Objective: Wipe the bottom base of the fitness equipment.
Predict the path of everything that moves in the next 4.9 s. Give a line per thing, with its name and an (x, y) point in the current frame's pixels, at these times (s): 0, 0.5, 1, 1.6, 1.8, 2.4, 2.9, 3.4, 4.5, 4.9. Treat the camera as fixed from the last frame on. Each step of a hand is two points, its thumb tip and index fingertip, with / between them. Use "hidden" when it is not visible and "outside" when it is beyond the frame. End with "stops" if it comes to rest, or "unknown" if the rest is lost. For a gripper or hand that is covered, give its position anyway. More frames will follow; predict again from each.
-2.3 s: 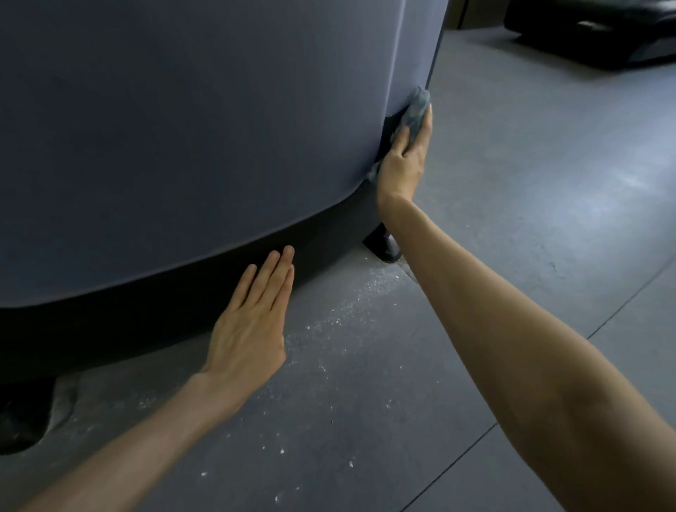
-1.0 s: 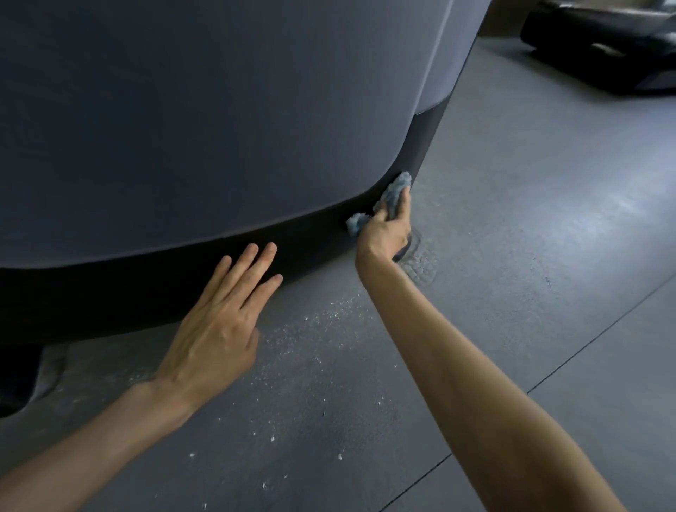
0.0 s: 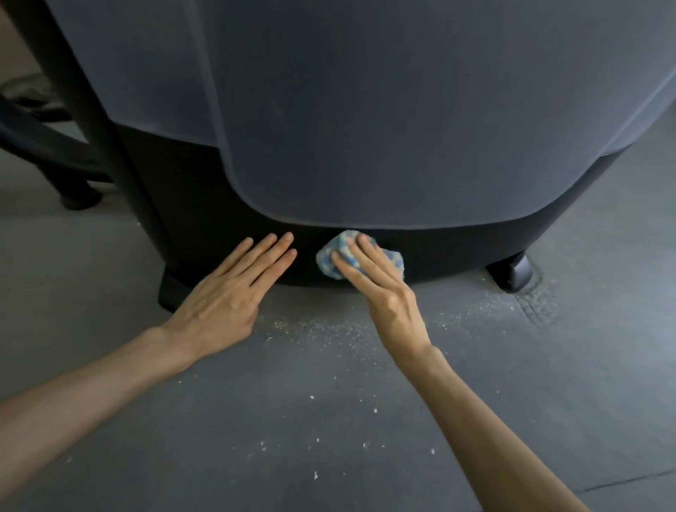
blue patterned cleaning cloth: (353, 257) (196, 199) (228, 263) (342, 277) (268, 255) (268, 239) (387, 259) (391, 254) (370, 297) (375, 288)
left hand: (242, 300)/(289, 247) (144, 308)/(154, 231) (116, 299)/(102, 227) (168, 282)/(151, 213) (182, 276)/(162, 207) (221, 286)/(194, 211) (274, 318)/(268, 243) (296, 328)/(290, 254) (290, 327)/(289, 252) (279, 329)/(284, 256)
right hand: (369, 280)/(343, 248) (221, 210)/(166, 191) (232, 289)/(207, 282) (365, 280)/(342, 291) (278, 278)/(253, 285) (279, 250)/(242, 247) (395, 296)/(397, 244) (389, 291)/(407, 240) (366, 301)/(388, 285) (376, 292)/(388, 265)

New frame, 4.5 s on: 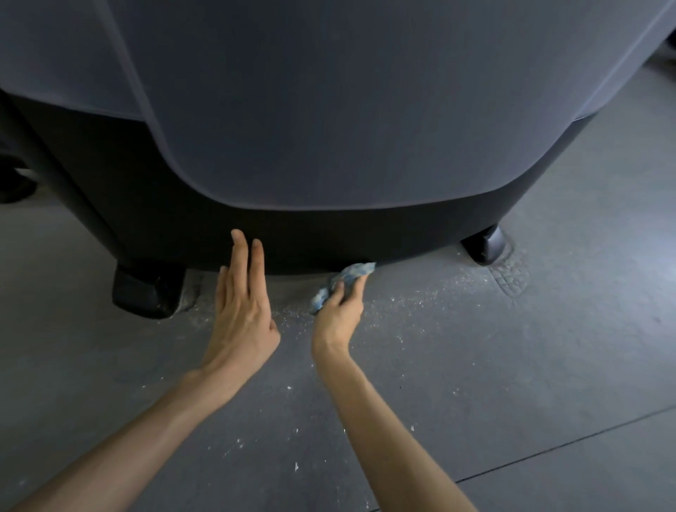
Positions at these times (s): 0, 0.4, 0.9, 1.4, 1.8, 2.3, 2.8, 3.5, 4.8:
blue patterned cleaning cloth: (344, 282) (348, 273) (348, 260) (155, 218) (108, 176) outside (103, 178) (106, 189) (125, 213)
left hand: (261, 320)/(253, 241) (249, 322)/(247, 245) (162, 303)/(142, 220) (77, 298)/(25, 223) (47, 288)/(2, 202) outside outside outside (25, 278)/(55, 261)
right hand: (340, 286)/(363, 268) (349, 277)/(362, 247) (367, 270)/(335, 273) (173, 247)/(127, 235) (148, 203)/(82, 192) (46, 111)/outside (114, 218)/(63, 203) (112, 226)/(55, 201) (106, 228)/(114, 212)

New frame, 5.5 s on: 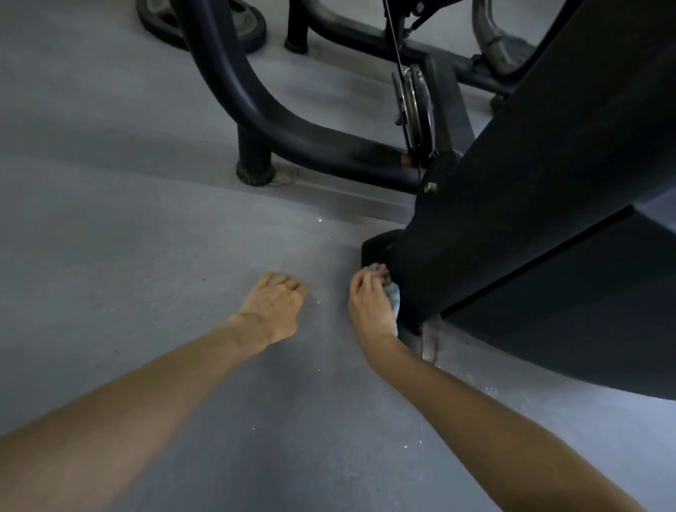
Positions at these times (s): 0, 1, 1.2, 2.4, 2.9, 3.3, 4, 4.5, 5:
blue patterned cleaning cloth: (389, 291) (395, 321) (394, 332) (422, 347) (470, 307) (484, 314) (539, 288) outside hidden
left hand: (291, 305)/(307, 281) (293, 328)/(308, 299) (291, 335)/(306, 307) (283, 355)/(311, 319) (337, 328)/(386, 269) (357, 349)/(386, 313) (332, 381)/(357, 349) (582, 222)/outside unknown
right hand: (367, 294)/(366, 265) (370, 309)/(368, 303) (393, 355)/(389, 337) (415, 377)/(416, 339) (458, 342)/(440, 318) (470, 338)/(437, 308) (529, 331)/(487, 303) outside unknown

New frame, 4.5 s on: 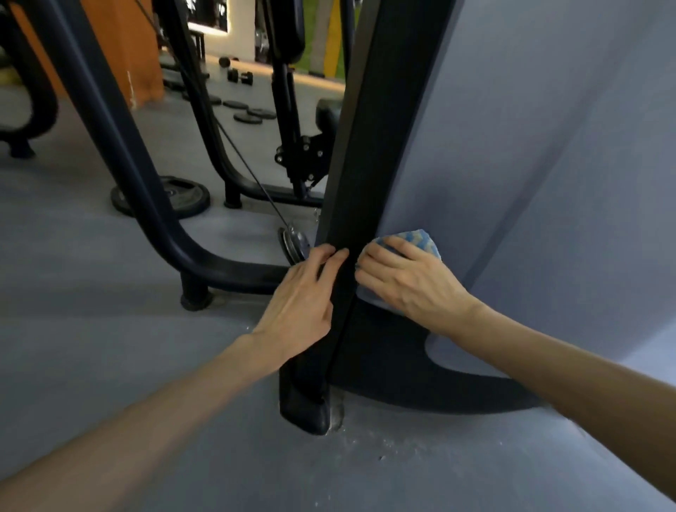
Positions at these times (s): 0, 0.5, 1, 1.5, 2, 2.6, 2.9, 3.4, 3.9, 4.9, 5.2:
blue patterned cleaning cloth: (407, 250) outside hidden hidden hidden hidden hidden hidden hidden hidden hidden
left hand: (323, 304)/(343, 250) outside unknown
right hand: (381, 275)/(368, 269) outside unknown

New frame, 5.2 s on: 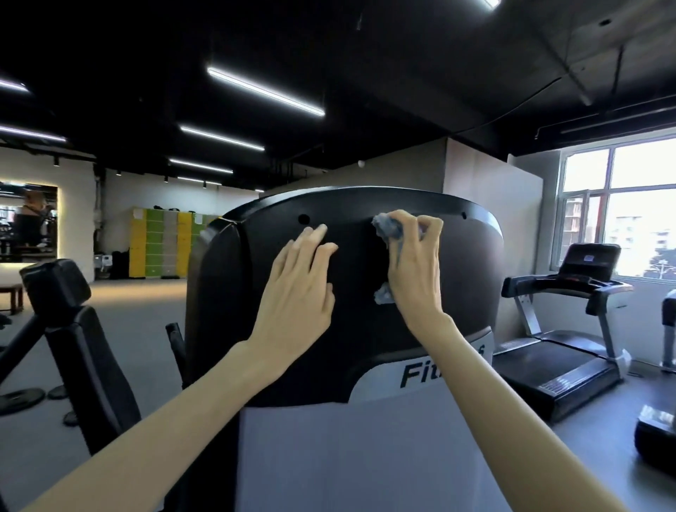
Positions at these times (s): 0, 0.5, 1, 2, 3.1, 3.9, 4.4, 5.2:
blue patterned cleaning cloth: (388, 241) (475, 233) (471, 237) (507, 251) (500, 257) (505, 282) (503, 285) (501, 319)
left hand: (321, 289)/(329, 252) (435, 275)/(433, 244) (430, 279)/(431, 246) (494, 275)/(485, 264) (501, 277)/(496, 262) (498, 283)/(499, 264) (501, 310)/(501, 280) (491, 370)/(488, 335)
right hand: (394, 232)/(392, 216) (474, 223)/(474, 216) (469, 228)/(465, 214) (509, 241)/(506, 230) (505, 243)/(498, 240) (505, 274)/(504, 270) (504, 274)/(500, 275) (501, 310)/(498, 312)

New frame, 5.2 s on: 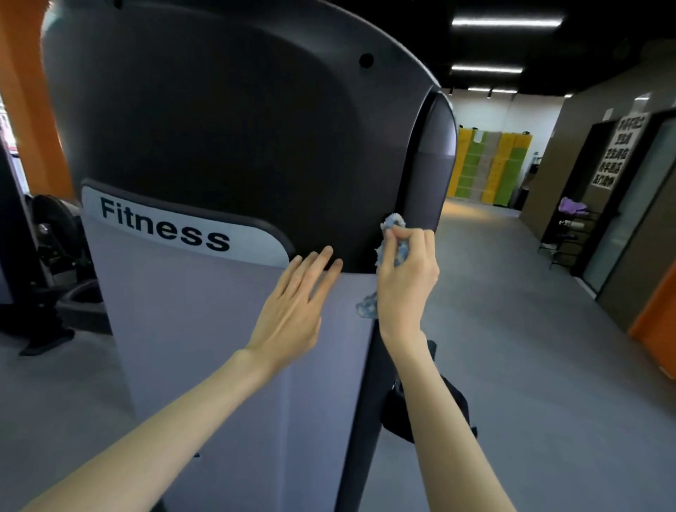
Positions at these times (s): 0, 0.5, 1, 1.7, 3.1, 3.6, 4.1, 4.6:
blue patterned cleaning cloth: (388, 251) (378, 309) (377, 307) (353, 431) outside outside outside outside
left hand: (300, 305)/(329, 258) (285, 366)/(319, 312) (313, 399)/(328, 335) outside/(315, 463) outside outside outside outside
right hand: (394, 234)/(394, 238) (378, 298)/(380, 297) (374, 301)/(381, 284) (352, 426)/(354, 419) outside outside outside outside

